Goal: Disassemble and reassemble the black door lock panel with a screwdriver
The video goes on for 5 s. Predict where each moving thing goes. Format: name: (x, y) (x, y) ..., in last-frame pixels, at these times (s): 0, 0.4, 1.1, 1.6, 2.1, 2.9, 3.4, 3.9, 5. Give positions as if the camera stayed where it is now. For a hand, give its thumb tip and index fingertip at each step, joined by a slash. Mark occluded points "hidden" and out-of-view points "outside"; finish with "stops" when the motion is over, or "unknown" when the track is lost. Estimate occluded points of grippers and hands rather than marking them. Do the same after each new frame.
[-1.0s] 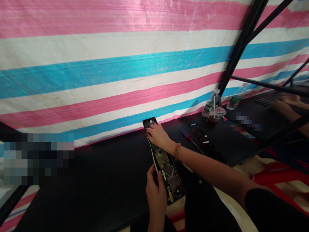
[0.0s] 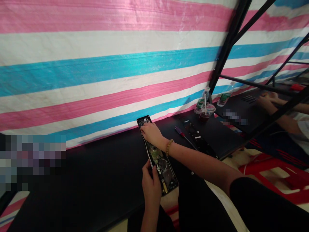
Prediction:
black metal back plate: (196, 136) (196, 136) (196, 136) (196, 136) (196, 136) (201, 137) (201, 140) (197, 143) (197, 146)
white cable with connector: (179, 155) (179, 155) (179, 155) (174, 144) (175, 144) (174, 142) (172, 144) (161, 149) (157, 152)
left hand: (154, 166)/(151, 161) (154, 166)/(151, 160) (157, 167)/(150, 161) (185, 170)/(190, 163) (187, 168)/(191, 168) (166, 164)/(165, 158) (168, 167)/(168, 162) (165, 169)/(170, 164) (163, 177)/(165, 165)
right hand: (142, 131)/(142, 133) (143, 132)/(142, 132) (208, 156)/(204, 150) (211, 157)/(208, 154) (213, 159)/(212, 159) (209, 154)/(209, 149) (207, 162)/(204, 160) (203, 163)/(206, 165) (204, 164)/(207, 157)

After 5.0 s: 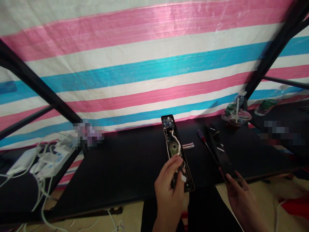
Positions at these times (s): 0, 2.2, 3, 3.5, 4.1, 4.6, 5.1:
black metal back plate: (221, 152) (193, 163) (176, 152) (175, 150) stops
white cable with connector: (179, 148) (176, 144) (178, 159) stops
left hand: (181, 172)/(184, 162) (182, 159)/(188, 157) (177, 163)/(169, 151) (176, 158)/(166, 146) (178, 161)/(170, 147) stops
right hand: (227, 175)/(231, 169) (201, 194)/(204, 177) (185, 182)/(191, 166) (187, 184)/(184, 170) (192, 187)/(185, 178) (191, 184)/(184, 178) (186, 183)/(183, 182)

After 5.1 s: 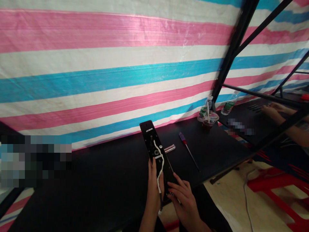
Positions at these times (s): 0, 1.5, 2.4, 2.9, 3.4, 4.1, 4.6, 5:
purple and red handled screwdriver: (185, 143) (185, 144) (215, 173) (229, 184) (227, 173) (208, 186) (224, 182) (220, 175)
small dark screw: hidden hidden (165, 198) (168, 217) hidden hidden hidden (171, 198)
left hand: (160, 170)/(153, 158) (125, 172)/(127, 171) (165, 199)/(164, 199) (167, 219)/(166, 218) (159, 186)/(155, 177) (165, 181)/(157, 167) (166, 189)/(163, 180) (171, 200)/(171, 197)
right hand: (171, 194)/(168, 194) (187, 152)/(188, 157) (198, 181)/(194, 180) (208, 195)/(201, 197) (206, 173)/(201, 172) (194, 187)/(189, 188) (204, 183)/(198, 183) (203, 182)/(198, 183)

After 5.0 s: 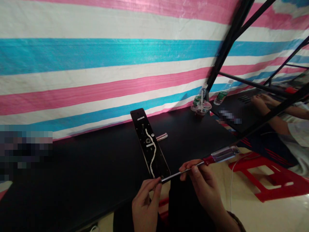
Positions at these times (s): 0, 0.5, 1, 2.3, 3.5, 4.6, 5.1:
purple and red handled screwdriver: (209, 160) (207, 158) (200, 157) (177, 168) (176, 165) (161, 149) (161, 151)
left hand: (161, 185)/(161, 181) (162, 189)/(163, 190) (160, 189)/(163, 188) (149, 167)/(146, 159) stops
right hand: (192, 167)/(187, 168) (189, 168)/(183, 173) (184, 168)/(177, 175) (161, 167)/(155, 168) (162, 166)/(157, 167) (150, 157)/(150, 164) (146, 160)/(146, 158)

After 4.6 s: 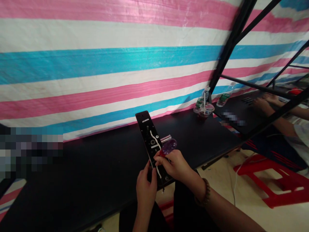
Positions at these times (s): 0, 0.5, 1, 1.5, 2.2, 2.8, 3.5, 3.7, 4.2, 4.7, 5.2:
purple and red handled screwdriver: (166, 150) (166, 152) (153, 152) (149, 153) (152, 149) (161, 143) (166, 147) (167, 147) (166, 149) (169, 149) (163, 153)
right hand: (156, 157)/(155, 164) (152, 160)/(152, 159) (151, 161)/(148, 164) (148, 160)/(150, 165) (151, 160)/(148, 161) (156, 154)/(152, 157) (159, 156)/(156, 162) (159, 155)/(156, 161) (158, 158)/(156, 164) (159, 158)/(157, 165) (157, 162)/(154, 168)

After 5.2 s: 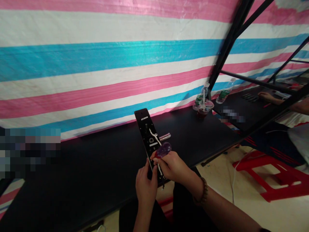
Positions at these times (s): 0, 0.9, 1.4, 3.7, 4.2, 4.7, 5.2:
purple and red handled screwdriver: (162, 151) (161, 150) (163, 150) (151, 147) (157, 145) (157, 146) (150, 159)
left hand: (155, 167)/(151, 159) (160, 174)/(160, 167) (160, 171)/(161, 164) unknown
right hand: (156, 160)/(153, 166) (151, 159)/(151, 163) (153, 159)/(152, 162) (153, 158)/(147, 162) (155, 156)/(148, 159) (155, 157)/(149, 161) (151, 163)/(148, 166)

